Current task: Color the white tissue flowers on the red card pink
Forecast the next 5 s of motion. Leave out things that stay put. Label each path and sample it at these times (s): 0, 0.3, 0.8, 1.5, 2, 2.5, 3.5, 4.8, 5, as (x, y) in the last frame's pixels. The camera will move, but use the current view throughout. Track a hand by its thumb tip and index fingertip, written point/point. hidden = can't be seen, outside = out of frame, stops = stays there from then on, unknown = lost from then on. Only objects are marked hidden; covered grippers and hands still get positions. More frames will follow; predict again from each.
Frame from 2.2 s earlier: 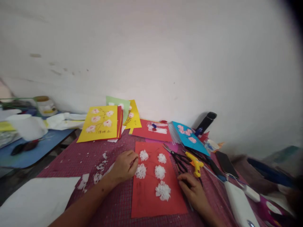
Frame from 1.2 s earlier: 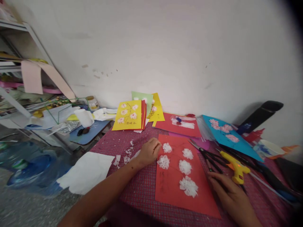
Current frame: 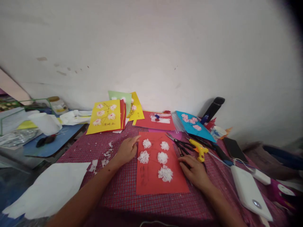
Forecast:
left hand: (135, 145)/(141, 137) (138, 146)/(141, 140) (141, 146)/(145, 140) (137, 146)/(141, 141) (136, 144)/(138, 138) (137, 143)/(137, 138) (138, 144)/(138, 137) (189, 209)/(185, 194) (189, 212)/(184, 195)
right hand: (182, 163)/(178, 162) (182, 162)/(179, 161) (180, 164)/(177, 163) (182, 163)/(178, 162) (182, 163)/(178, 162) (182, 163)/(178, 162) (182, 163)/(178, 162) (167, 141)/(165, 138) (167, 141)/(164, 139)

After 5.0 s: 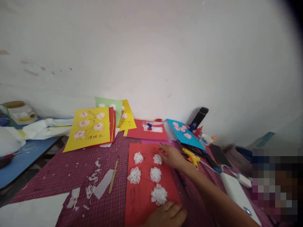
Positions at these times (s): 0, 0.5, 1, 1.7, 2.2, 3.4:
thin wooden paint stick: (113, 177) (113, 177) (115, 180) (143, 155) (155, 144) (162, 151)
red card with paint patches: (148, 130) (148, 130) (148, 130) (148, 130) (148, 130) (148, 137)
left hand: outside/(183, 214) outside/(187, 220) outside/(183, 218) (185, 226)/(183, 216) unknown
right hand: (162, 153)/(159, 151) (128, 166)/(123, 168) (120, 169)/(120, 168) (158, 140)/(158, 140) (156, 144)/(156, 139) (159, 147)/(160, 149)

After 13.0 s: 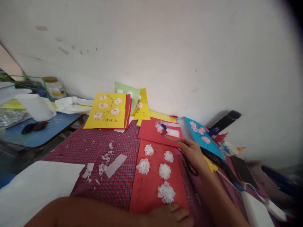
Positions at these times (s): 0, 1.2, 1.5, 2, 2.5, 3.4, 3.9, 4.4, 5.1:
thin wooden paint stick: (173, 139) (159, 151) stops
right hand: (179, 143)/(176, 143) (167, 154)/(164, 157) stops

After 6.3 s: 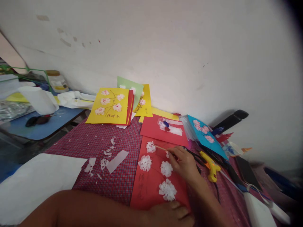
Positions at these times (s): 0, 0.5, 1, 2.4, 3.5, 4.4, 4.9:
thin wooden paint stick: (162, 149) (162, 149) (162, 150) (165, 146) (173, 132) (160, 146) (159, 149)
right hand: (170, 153)/(167, 152) (171, 153)/(167, 153) (171, 153)/(167, 153) (175, 152)/(171, 151) (179, 134)/(176, 134) (168, 150)/(163, 151) (167, 152)/(163, 153)

